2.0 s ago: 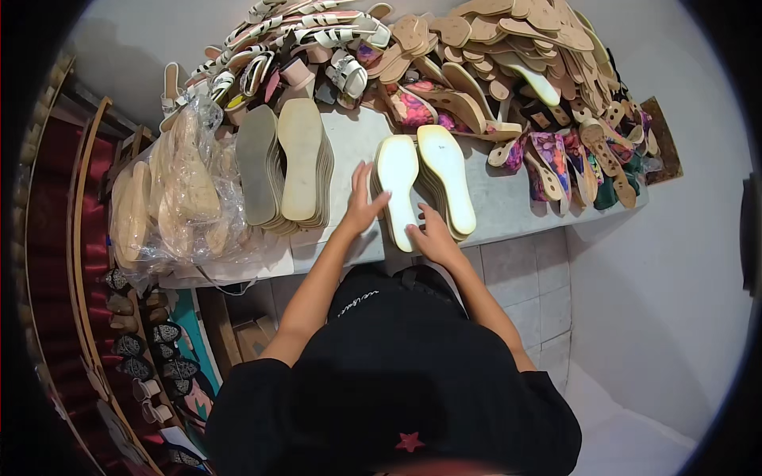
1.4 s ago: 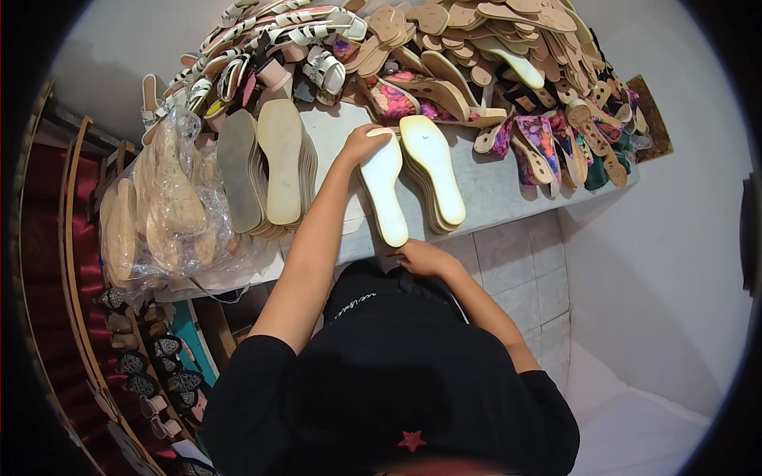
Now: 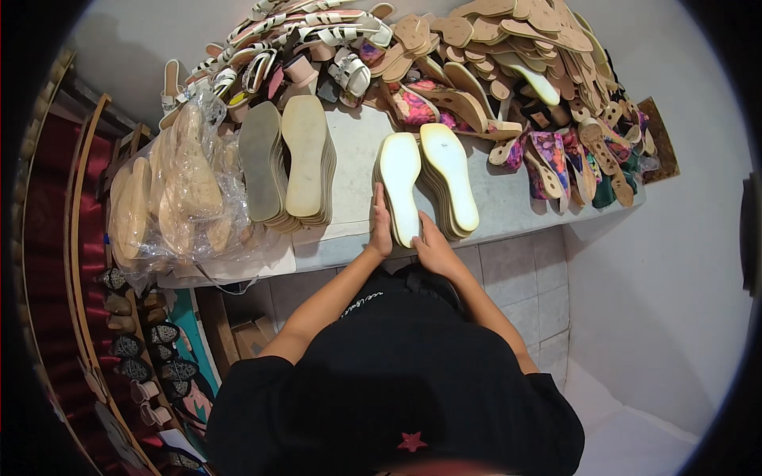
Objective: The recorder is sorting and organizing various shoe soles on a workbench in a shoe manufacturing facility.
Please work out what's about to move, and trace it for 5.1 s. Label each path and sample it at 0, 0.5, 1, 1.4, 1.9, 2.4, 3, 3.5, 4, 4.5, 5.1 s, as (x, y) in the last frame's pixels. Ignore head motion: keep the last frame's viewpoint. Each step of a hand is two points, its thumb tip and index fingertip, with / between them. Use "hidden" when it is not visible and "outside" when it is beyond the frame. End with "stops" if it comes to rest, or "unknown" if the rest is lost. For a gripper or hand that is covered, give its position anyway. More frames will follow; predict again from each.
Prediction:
left hand: (374, 205)/(381, 182) (376, 200)/(376, 180) (420, 254)/(388, 203) (419, 250)/(386, 206) (417, 247)/(386, 208) (421, 251)/(385, 207) (421, 248)/(388, 210) (417, 245)/(384, 208) (419, 247)/(386, 208) (418, 246)/(387, 210) (426, 246)/(385, 207)
right hand: (414, 236)/(421, 210) (406, 190)/(403, 193) (411, 162)/(426, 143) (371, 135)/(392, 138) (365, 142)/(388, 143) (369, 139)/(385, 137) stops

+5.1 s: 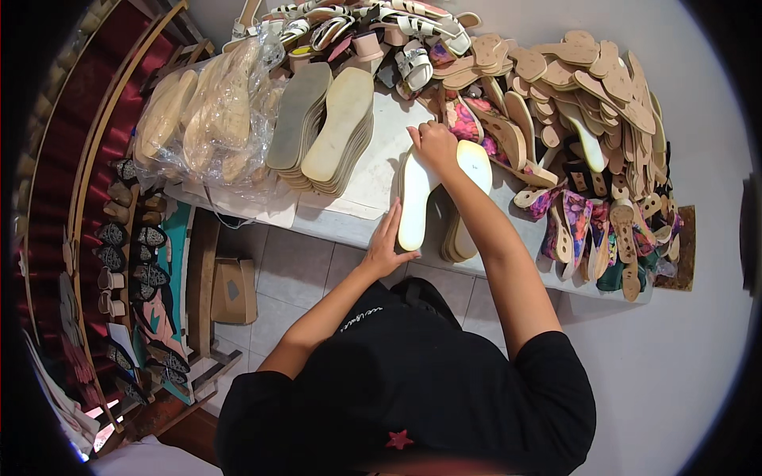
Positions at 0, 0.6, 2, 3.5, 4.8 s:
stack of white soles: (416, 194) (427, 190) (452, 194) stops
small bunch of white soles with tan backs: hidden (532, 68) (567, 56) (471, 129) (463, 132)
left hand: (420, 254)/(396, 202) (418, 233)/(403, 184) (464, 141)/(463, 129) (464, 164)/(463, 143) (448, 128)/(476, 127)
right hand: (409, 129)/(423, 135) (433, 123)/(443, 121) (555, 60)/(571, 58) (466, 166)/(480, 150) (455, 182)/(485, 149)

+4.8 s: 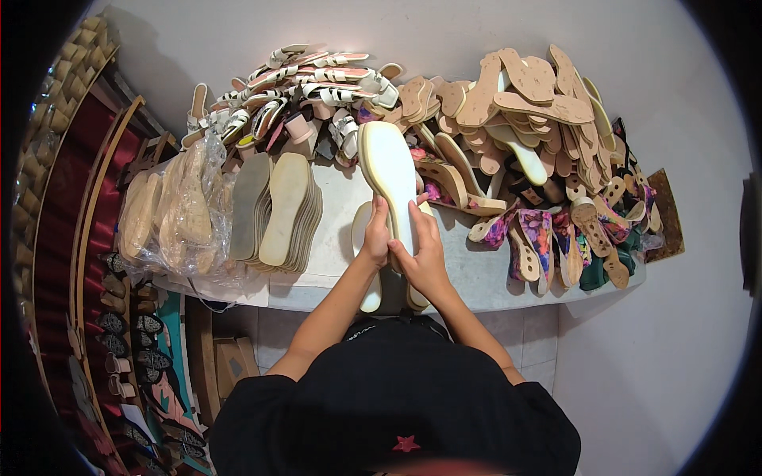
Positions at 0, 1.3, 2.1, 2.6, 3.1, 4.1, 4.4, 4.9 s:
small bunch of white soles with tan backs: (394, 190) (422, 245) stops
yellow-edged white sole with tan back: hidden hidden hidden hidden (413, 106) (414, 100) (413, 100) (350, 159)
white sole with tan back: hidden hidden hidden hidden (425, 104) (426, 100) (427, 102) (382, 174)
left hand: (375, 193)/(405, 182) (402, 249)/(403, 238) (408, 256)/(402, 239) (370, 243)/(362, 230) (410, 248)/(406, 228) (417, 245)/(417, 229) (394, 217)/(391, 201) (370, 175)/(383, 170)
right hand: (392, 242)/(414, 202) (437, 256)/(437, 247) (432, 255)/(441, 246) (433, 250)/(444, 246) (435, 224)/(454, 211) (413, 114)/(414, 108) (424, 134)/(431, 115) (397, 239)/(403, 204)

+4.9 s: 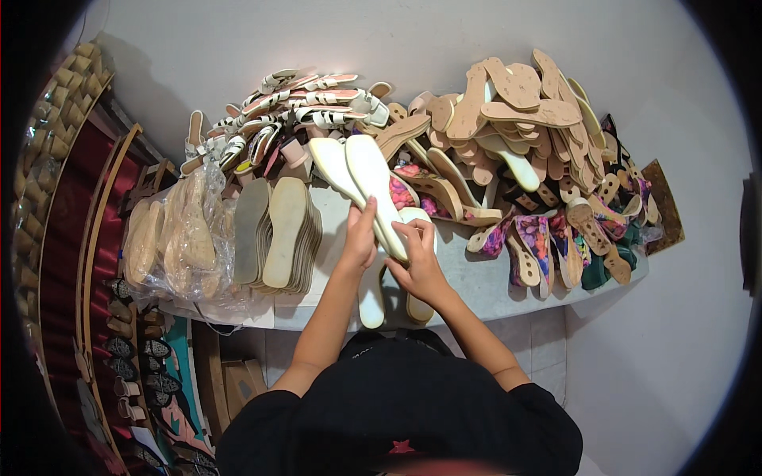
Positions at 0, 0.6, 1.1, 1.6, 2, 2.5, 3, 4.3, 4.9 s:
yellow-edged white sole with tan back: (345, 182) (372, 220) (375, 226) (398, 252) (420, 260) stops
white sole with tan back: (377, 194) (398, 200) (411, 205) (468, 216) (478, 232) (472, 230) (389, 247) (372, 271) (379, 273)
left hand: (366, 195)/(379, 190) (376, 219)/(391, 212) (370, 224)/(389, 217) (398, 253)/(396, 241) (420, 262)/(403, 240) (422, 265)/(400, 240) (381, 243)/(384, 239) (367, 272)/(350, 260) (354, 267)/(368, 261)
right hand: (396, 256)/(399, 221) (410, 257)/(423, 226) (420, 256)/(432, 228) (454, 253)/(462, 234) (468, 259)/(467, 245) (461, 261)/(462, 247) (384, 288)/(415, 248) (375, 283)/(400, 278) (392, 270)/(389, 267)

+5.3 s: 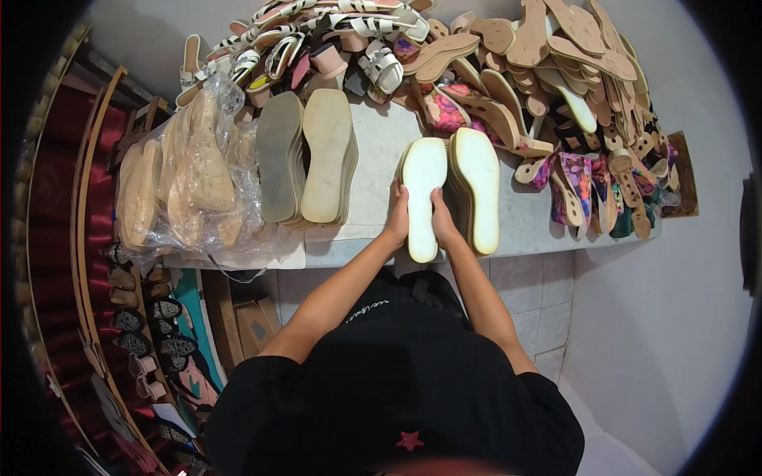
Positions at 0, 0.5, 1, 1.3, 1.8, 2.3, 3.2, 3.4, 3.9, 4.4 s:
stack of white soles: (418, 202) (390, 181) (380, 179) (377, 179) (373, 178) (373, 180) (379, 174) stops
stack of yellow-edged white soles: (477, 194) (477, 194) (477, 194) (477, 194) (477, 194) (477, 194) (468, 195) (467, 194) (449, 179) (419, 173)
yellow-edged white sole with tan back: (482, 189) (482, 189) (482, 189) (482, 189) (482, 189) (482, 189) (474, 190) (470, 190) (452, 176) (423, 167)
white sole with tan back: (420, 199) (392, 178) (381, 175) (378, 176) stops
left hand: (401, 183)/(410, 175) (373, 165)/(382, 158) (357, 163)/(374, 159) (350, 192)/(364, 187) (381, 228)/(369, 203) (391, 237)/(351, 207) (473, 195)/(446, 196) (466, 196)/(451, 202) (444, 184)/(438, 193) (419, 168)/(427, 175)
right hand: (438, 186)/(428, 184) (408, 164)/(397, 158) (397, 162)/(388, 156) (395, 162)/(383, 160) (395, 163)/(381, 160) (397, 170)/(395, 163) (485, 185)/(468, 186) (488, 185)/(463, 189) (471, 172)/(437, 180) (436, 163)/(416, 165)

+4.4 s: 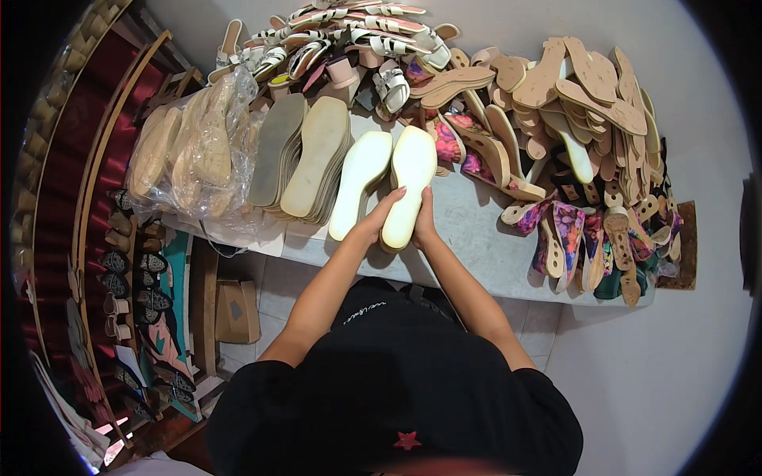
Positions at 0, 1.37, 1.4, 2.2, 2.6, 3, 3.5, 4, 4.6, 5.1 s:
pair of yellowed soles with tan backs: (452, 84) (452, 84) (452, 84) (452, 84) (459, 81) (459, 78) (458, 61) (473, 114) (427, 130) (422, 147)
left hand: (403, 188)/(414, 197) (408, 205)/(392, 173) (409, 207)/(396, 176) (453, 138)/(448, 118) (436, 101)/(434, 89) (429, 93)/(426, 88) (443, 103)/(437, 87) (458, 172)/(461, 153) (403, 177)/(401, 140) (397, 180)/(406, 154)
right hand: (425, 187)/(407, 186) (429, 190)/(414, 188) (429, 190)/(414, 189) (489, 170)/(514, 158) (483, 144)/(501, 129) (481, 143)/(494, 129) (486, 129)/(493, 115) (481, 133)/(482, 122) (445, 137)/(442, 132) (433, 153)/(448, 146)

